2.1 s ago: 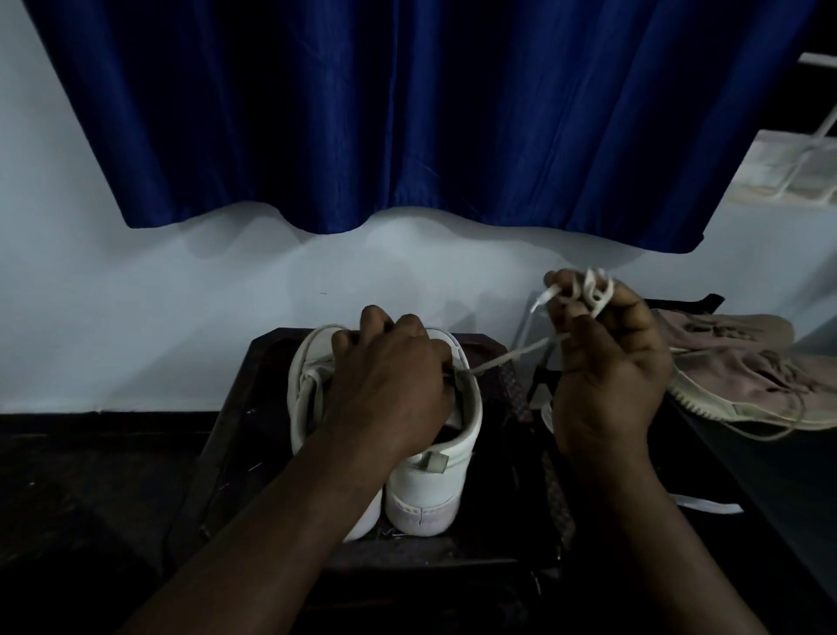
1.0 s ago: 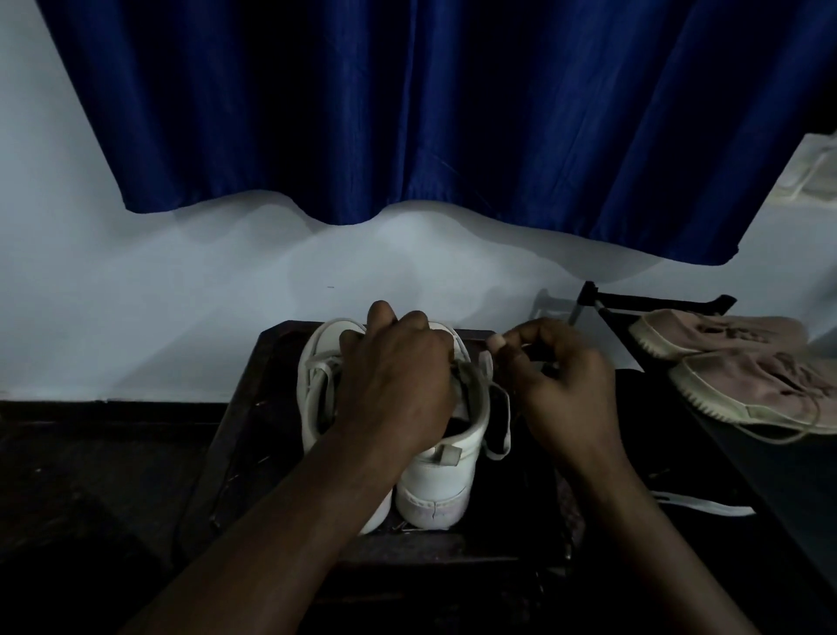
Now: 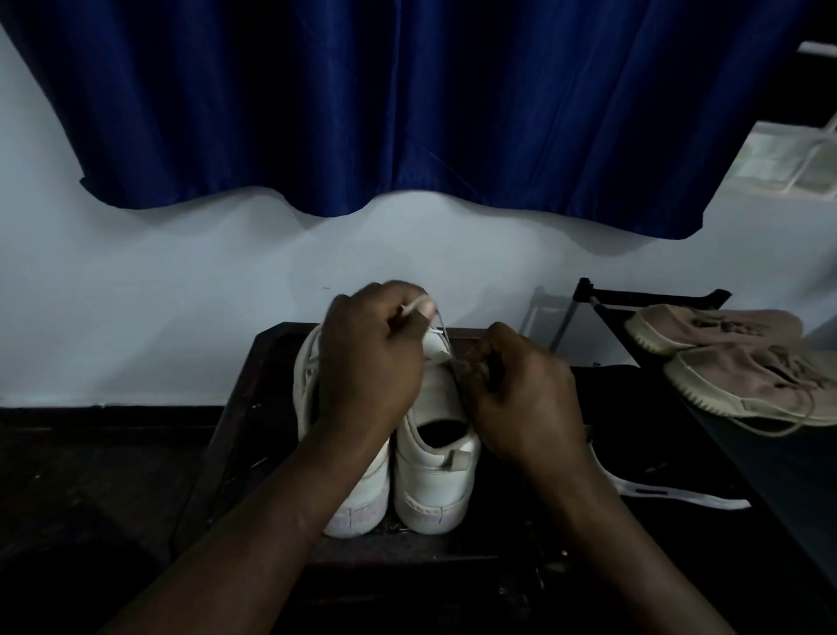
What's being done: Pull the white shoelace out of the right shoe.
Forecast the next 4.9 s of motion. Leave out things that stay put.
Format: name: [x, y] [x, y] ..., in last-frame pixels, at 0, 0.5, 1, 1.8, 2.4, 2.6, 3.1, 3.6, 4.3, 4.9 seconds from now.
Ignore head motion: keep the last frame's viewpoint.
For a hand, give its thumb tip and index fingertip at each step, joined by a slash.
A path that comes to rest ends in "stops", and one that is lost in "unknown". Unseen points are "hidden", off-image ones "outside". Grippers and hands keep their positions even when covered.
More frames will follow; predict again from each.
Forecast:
white shoelace: [433, 322] [447, 345] [429, 321] [445, 354] [437, 353] [443, 350] [416, 357] [424, 359] [440, 363] [451, 347]
left hand: [426, 301]/[434, 315] [448, 366]/[461, 323] [401, 322]/[418, 307] [425, 356]/[438, 351] [400, 291]/[415, 287] [431, 326]/[435, 328] [381, 280]/[397, 279] [409, 322]/[415, 262] [436, 353]/[431, 355] [414, 364]/[420, 334]
right hand: [467, 369]/[482, 369] [470, 371]/[473, 366] [466, 370]/[478, 369] [466, 370]/[471, 368] [466, 370]/[470, 365] [464, 369]/[470, 365] [468, 372]/[474, 366] [477, 382]/[474, 371] [450, 378]/[442, 369] [482, 343]/[472, 335]

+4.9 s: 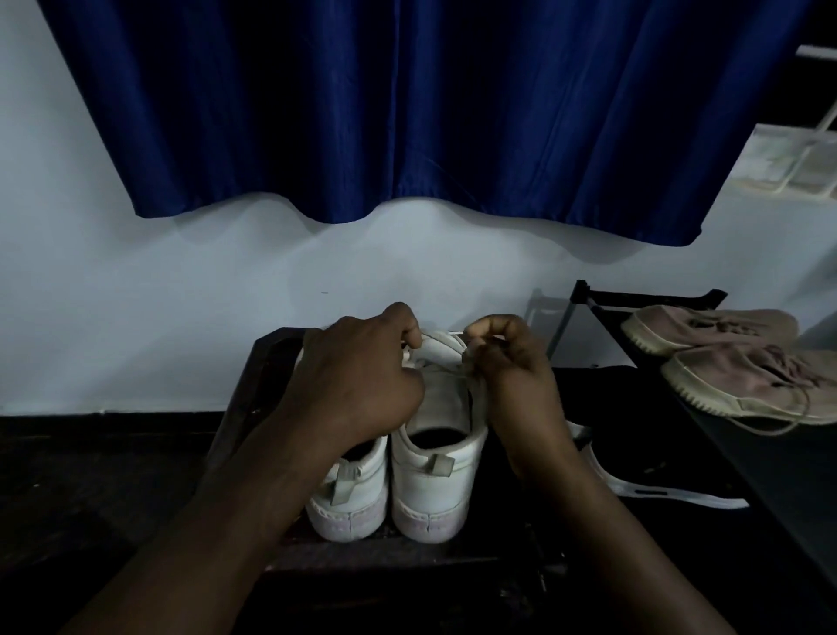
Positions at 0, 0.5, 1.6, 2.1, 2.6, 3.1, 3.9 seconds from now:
white shoelace: [449, 351] [439, 356] [452, 351] [442, 340] [454, 345] [441, 365] [561, 325]
left hand: [412, 368]/[418, 338] [398, 370]/[410, 342] [403, 370]/[413, 349] [409, 370]/[411, 352] [410, 368]/[412, 352] [412, 369]/[415, 351] [436, 373]/[461, 357]
right hand: [480, 346]/[470, 338] [462, 346]/[445, 358] [490, 329]/[490, 334] [451, 330]/[452, 342] [483, 331]/[466, 342] [438, 379]/[444, 380] [586, 282]/[577, 288]

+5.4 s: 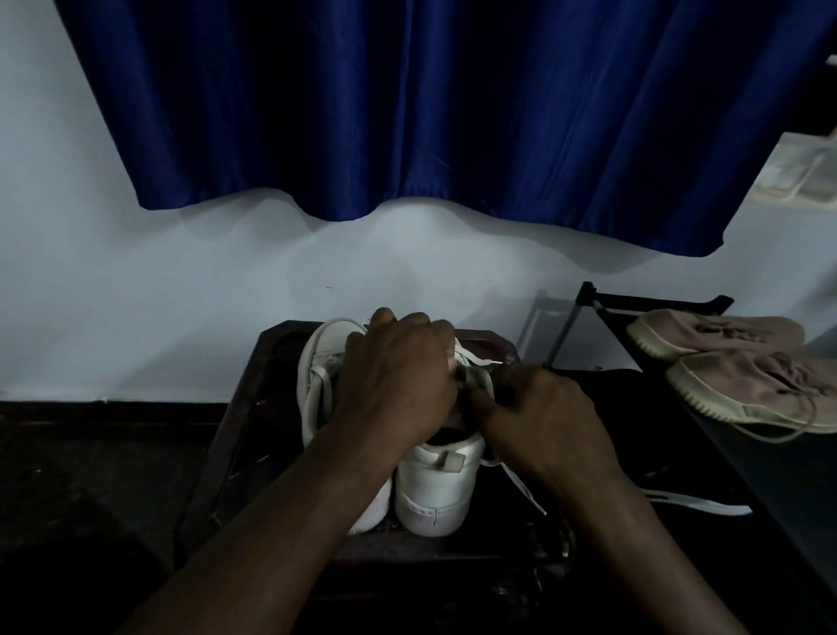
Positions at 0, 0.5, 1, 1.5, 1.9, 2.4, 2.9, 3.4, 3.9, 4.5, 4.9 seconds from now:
white shoelace: [476, 363] [475, 367] [454, 344] [461, 353] [451, 345] [445, 333] [454, 354] [440, 328] [457, 353] [443, 334] [421, 320]
left hand: [443, 358]/[447, 352] [446, 354]/[446, 352] [439, 319]/[443, 321] [429, 347]/[445, 353] [426, 311]/[436, 316] [420, 320]/[431, 320] [438, 363]/[451, 349] [408, 281]/[413, 302] [449, 338]/[455, 311] [415, 306]/[422, 314] [398, 281]/[405, 292]
right hand: [461, 377]/[504, 418] [471, 380]/[482, 367] [473, 383]/[475, 361] [472, 382]/[463, 340] [474, 383]/[478, 365] [476, 382]/[473, 348] [472, 379]/[470, 345] [473, 384]/[484, 379] [472, 382]/[478, 368] [473, 380]/[468, 334] [479, 386]/[476, 343]

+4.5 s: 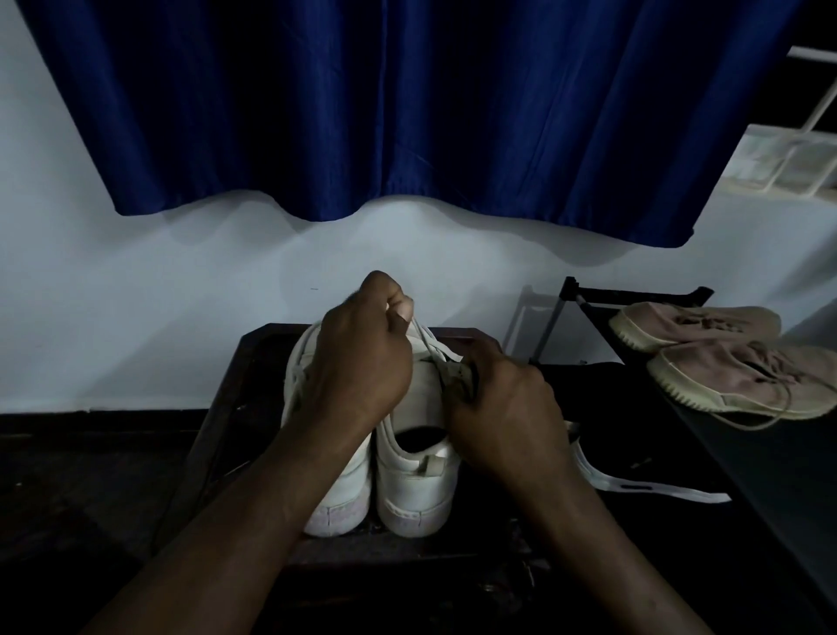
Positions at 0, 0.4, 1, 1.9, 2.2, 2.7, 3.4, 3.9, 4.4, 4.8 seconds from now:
white shoelace: [421, 333] [398, 319] [388, 329] [419, 346] [463, 357] [422, 345] [419, 369] [511, 335] [443, 351] [504, 339]
left hand: [393, 306]/[400, 313] [375, 281]/[382, 291] [384, 315]/[404, 280] [399, 360]/[390, 338] [393, 363]/[388, 334] [390, 359]/[387, 331] [390, 362]/[391, 327] [383, 360]/[389, 332] [394, 357]/[391, 331] [393, 366]/[410, 344]
right hand: [453, 379]/[448, 332] [459, 384]/[456, 341] [436, 376]/[424, 351] [436, 348]/[426, 354] [488, 326]/[483, 322] [440, 341]/[430, 348] [421, 371]/[424, 368] [508, 296]/[507, 305] [438, 354]/[439, 359] [500, 320]/[499, 327]

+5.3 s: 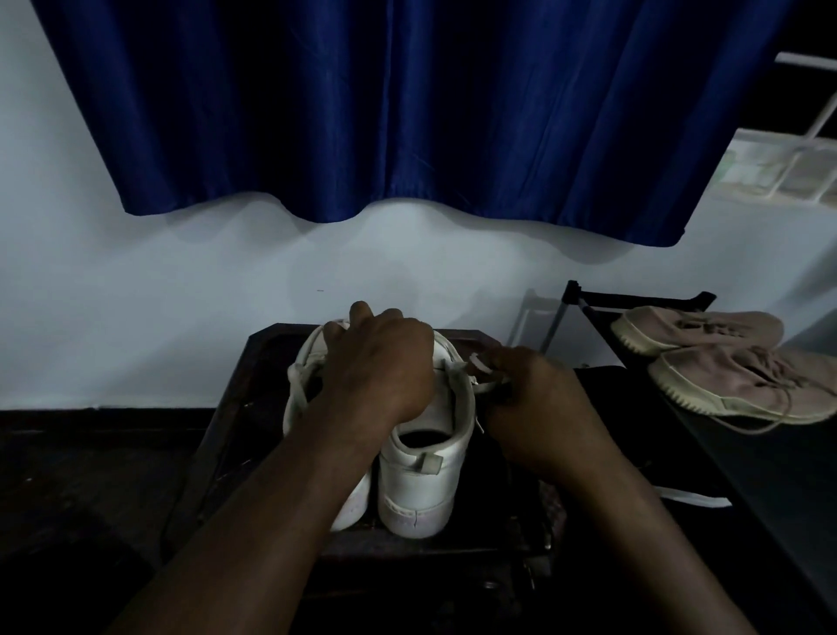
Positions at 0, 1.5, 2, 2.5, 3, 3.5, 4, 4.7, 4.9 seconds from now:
white shoelace: [480, 373] [472, 296] [543, 293] [539, 277] [494, 298] [414, 250] [465, 316] [478, 286] [481, 288]
left hand: [411, 360]/[427, 352] [447, 287]/[449, 277] [392, 353]/[401, 337] [431, 345]/[446, 315] [419, 313]/[404, 340] [382, 208]/[409, 197] [398, 345]/[405, 340] [464, 336]/[439, 345] [434, 333]/[433, 345]
right hand: [472, 388]/[455, 366] [440, 320]/[435, 348] [521, 279]/[503, 273] [494, 253]/[460, 245] [437, 334]/[435, 309] [406, 341]/[398, 340] [451, 338]/[426, 323] [455, 277]/[448, 291] [453, 288]/[454, 286]

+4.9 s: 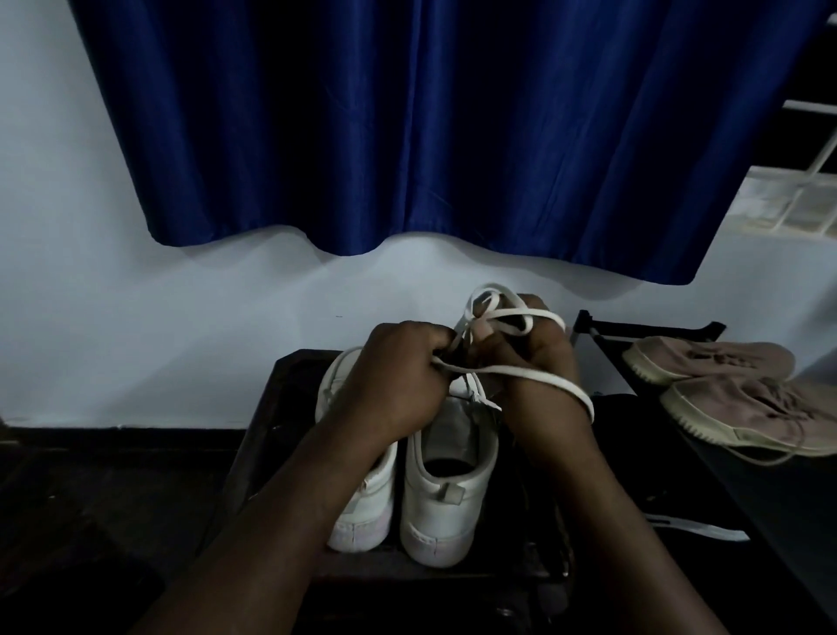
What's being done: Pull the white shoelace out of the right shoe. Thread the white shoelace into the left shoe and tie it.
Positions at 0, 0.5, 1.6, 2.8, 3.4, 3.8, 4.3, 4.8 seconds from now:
white shoelace: [500, 322] [465, 344] [418, 253] [204, 384] outside outside outside outside
left hand: [454, 363]/[454, 374] [429, 347]/[465, 345] [404, 209]/[425, 208] [241, 454]/[290, 369] [15, 449]/[8, 430] outside outside [83, 473]/[94, 468]
right hand: [473, 323]/[475, 321] [469, 392]/[459, 376] [491, 370]/[512, 358] [334, 219]/[286, 218] [39, 432]/outside outside outside [98, 476]/[119, 470]

